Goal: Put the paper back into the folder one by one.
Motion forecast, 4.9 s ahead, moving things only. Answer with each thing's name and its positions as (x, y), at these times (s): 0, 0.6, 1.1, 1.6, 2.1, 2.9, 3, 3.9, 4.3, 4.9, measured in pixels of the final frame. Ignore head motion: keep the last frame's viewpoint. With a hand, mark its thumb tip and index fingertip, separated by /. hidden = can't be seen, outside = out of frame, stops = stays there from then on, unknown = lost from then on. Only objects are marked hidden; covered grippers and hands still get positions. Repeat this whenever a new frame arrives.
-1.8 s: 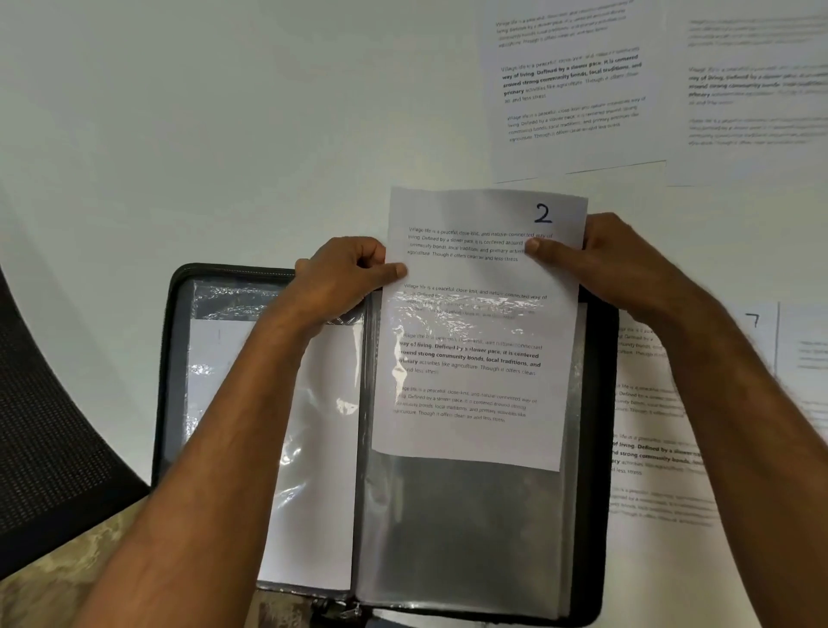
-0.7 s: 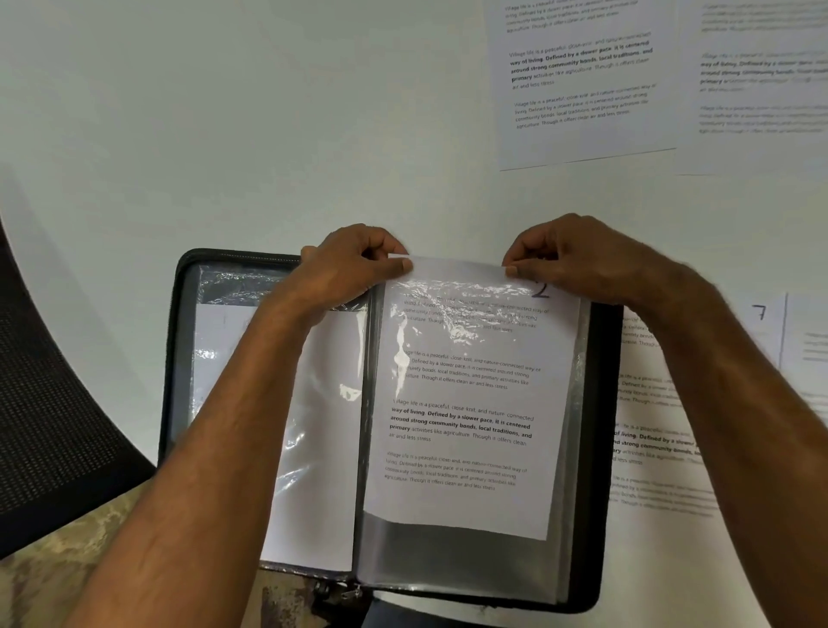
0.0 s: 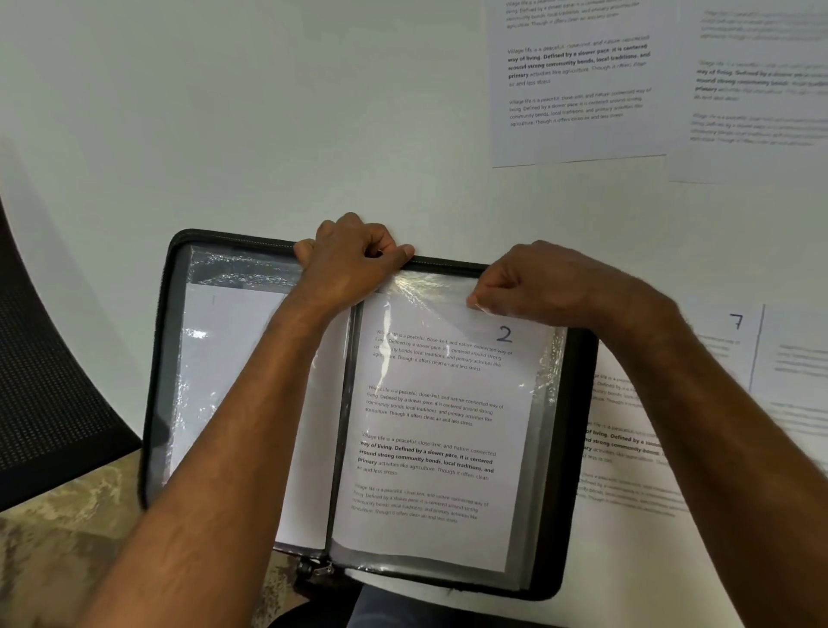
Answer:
printed sheet numbered 2: (433, 430) (438, 432) (424, 444) (280, 430) (257, 421) (252, 411) (249, 412) (253, 405) stops
printed sheet numbered 3: (578, 49) (578, 49) (578, 49) (578, 49) (578, 49) (578, 49) (578, 49) (578, 49) (578, 49) (494, 90)
black zip folder with clear sleeves: (345, 409) (345, 409) (342, 419) (319, 433) (343, 417) (352, 410) stops
left hand: (409, 243)/(386, 268) (415, 244)/(394, 267) (375, 359)/(360, 325) (226, 351)/(282, 353) (169, 355)/(207, 362) (317, 356)/(295, 311) (356, 343)/(337, 300) (416, 298)/(414, 301) (421, 293)/(425, 285) (425, 292)/(430, 286)
right hand: (468, 296)/(476, 314) (503, 317)/(535, 256) (465, 407)/(457, 403) (299, 399)/(262, 408) (244, 425)/(240, 388) (500, 334)/(549, 281) (504, 334)/(540, 285) (578, 285)/(588, 248) (608, 182)/(648, 132) (543, 177)/(571, 138)

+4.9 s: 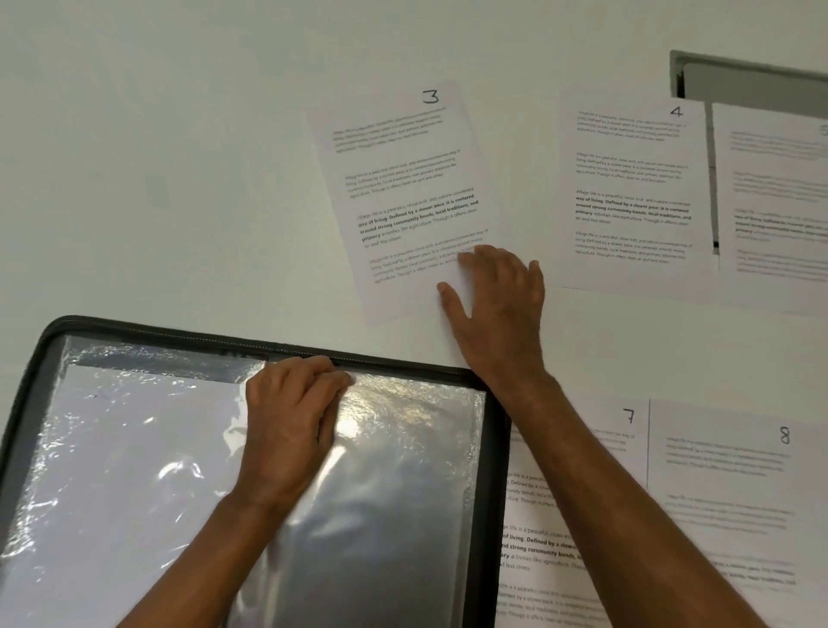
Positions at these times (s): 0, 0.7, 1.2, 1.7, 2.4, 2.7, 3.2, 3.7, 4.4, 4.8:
printed sheet numbered 3: (408, 198) (394, 212) (415, 201) (410, 201) (446, 251) (419, 267) (393, 264) (406, 286) (420, 288) (420, 287)
left hand: (336, 389)/(342, 381) (334, 391)/(344, 380) (335, 386)/(345, 379) (336, 386)/(343, 376) (331, 392)/(340, 393) (335, 404)/(349, 401) (339, 406)/(350, 402) (343, 382)/(351, 387) (309, 358)/(299, 369) (285, 331)/(295, 329)
right hand: (449, 281)/(475, 247) (405, 269)/(494, 219) (426, 266)/(500, 209) (472, 248)/(488, 239) (471, 343)/(474, 330) (432, 346)/(439, 322) (407, 350)/(416, 324) (431, 371)/(436, 344) (451, 375)/(450, 350) (453, 378)/(450, 353)

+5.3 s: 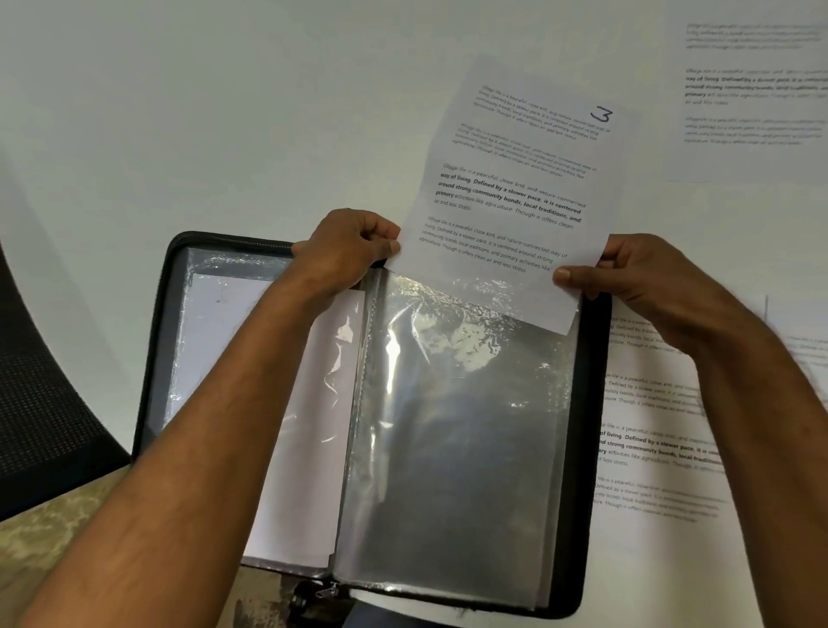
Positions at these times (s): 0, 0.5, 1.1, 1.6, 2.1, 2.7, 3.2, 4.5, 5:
printed sheet numbered 3: (517, 188) (519, 191) (521, 191) (516, 196) (491, 215) (486, 231) (476, 262) (473, 328) (466, 358)
left hand: (394, 246)/(401, 245) (394, 250)/(386, 257) (396, 249)/(387, 259) (396, 257)/(387, 265) (409, 240)/(393, 257) (405, 237)/(395, 255) (408, 234)/(379, 256) (414, 249)/(372, 262) (408, 252)/(374, 265)
right hand: (562, 276)/(554, 259) (563, 276)/(557, 255) (562, 277)/(556, 249) (562, 282)/(557, 246) (557, 237)/(555, 243) (558, 242)/(552, 239) (547, 249)/(538, 242) (539, 236)/(548, 205) (527, 236)/(528, 210)

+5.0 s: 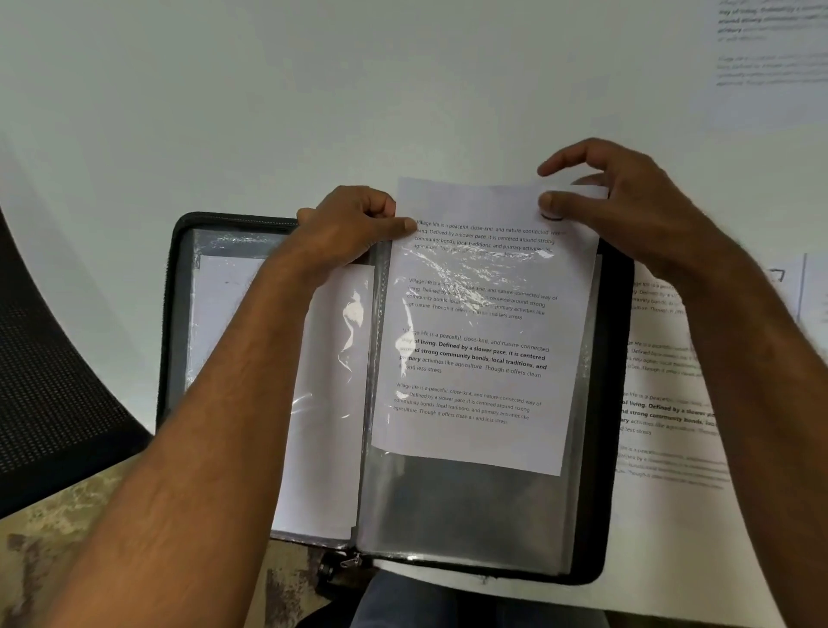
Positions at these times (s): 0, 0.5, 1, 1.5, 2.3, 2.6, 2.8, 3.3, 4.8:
printed sheet numbered 3: (481, 330) (480, 355) (473, 399) (466, 414) (479, 401) (489, 396) (473, 417) (346, 390) (269, 351)
black zip folder with clear sleeves: (370, 391) (370, 391) (370, 391) (370, 391) (370, 391) (369, 395) (364, 399) (349, 401) (370, 396)
left hand: (417, 222)/(382, 237) (416, 212)/(409, 218) (418, 211)/(411, 225) (412, 208)/(401, 223) (428, 299)/(398, 239) (418, 391)/(400, 333) (406, 413)/(393, 357) (223, 357)/(266, 342) (423, 375)/(409, 325)
right hand: (543, 198)/(544, 170) (517, 229)/(507, 217) (513, 256)/(497, 263) (508, 282)/(495, 282) (547, 347)/(597, 300) (526, 404)/(515, 393) (499, 417)/(488, 406) (289, 409)/(270, 441) (488, 348)/(482, 310)

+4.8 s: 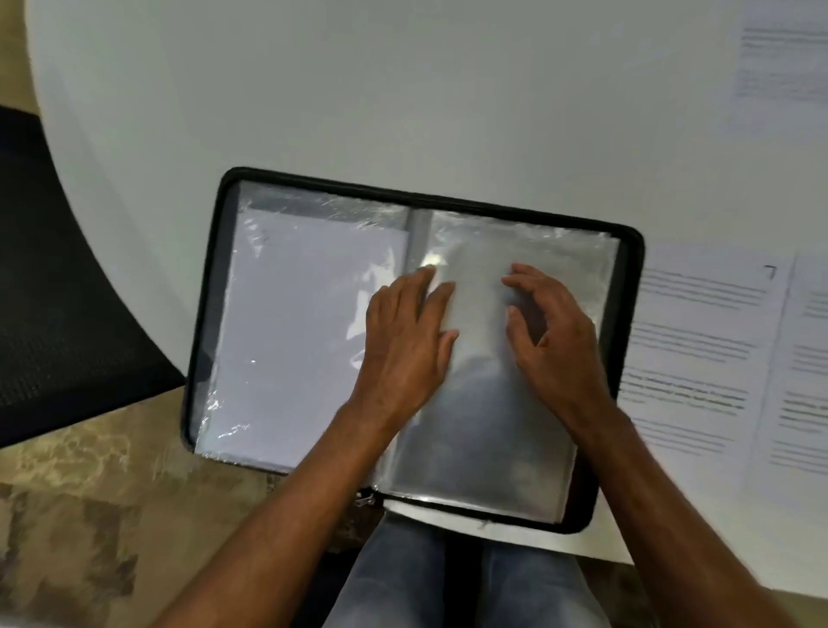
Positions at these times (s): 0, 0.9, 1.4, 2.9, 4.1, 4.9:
printed sheet numbered 4: (783, 58) (783, 58) (749, 52) (630, 92) (646, 208) (654, 199)
left hand: (450, 334)/(441, 288) (707, 139)/(698, 83) (766, 101)/(711, 51) (639, 114)/(640, 87) (462, 253)/(467, 220) (463, 273)/(468, 267)
right hand: (513, 313)/(511, 278) (801, 122)/outside (779, 108)/outside (772, 141)/(775, 116) (665, 239)/(674, 233) (675, 242)/(668, 237)

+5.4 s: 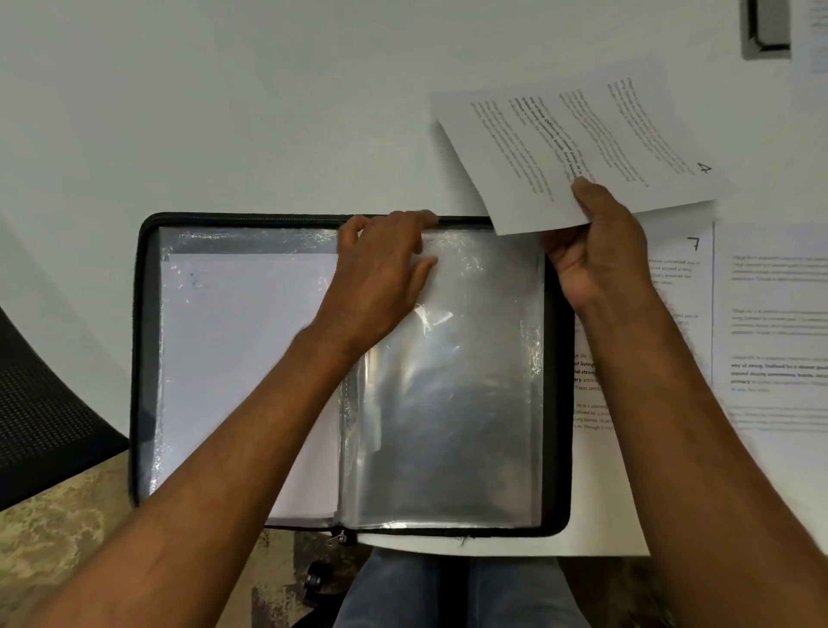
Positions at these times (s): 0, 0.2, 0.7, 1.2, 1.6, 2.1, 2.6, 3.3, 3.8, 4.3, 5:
printed sheet numbered 4: (572, 145) (571, 135) (549, 108) (495, 108) (488, 120) (489, 125) (483, 127) (479, 125) (451, 167) (445, 188) (447, 227)
left hand: (430, 259)/(431, 229) (432, 252)/(437, 256) (435, 240)/(435, 251) (434, 228)/(434, 234) (413, 228)/(404, 232) (351, 196)/(355, 198) (365, 209)/(367, 216) (373, 211)/(364, 221) (379, 192)/(355, 215) (374, 187)/(366, 209) (377, 197)/(349, 224)
right hand: (565, 188)/(567, 183) (548, 179)/(559, 178) (525, 172)/(535, 157) (511, 177)/(512, 153) (514, 187)/(508, 163) (516, 191)/(509, 167) (522, 182)/(513, 158) (527, 178)/(518, 158) (501, 192)/(491, 176) (494, 186)/(485, 183) (494, 153)/(487, 149)

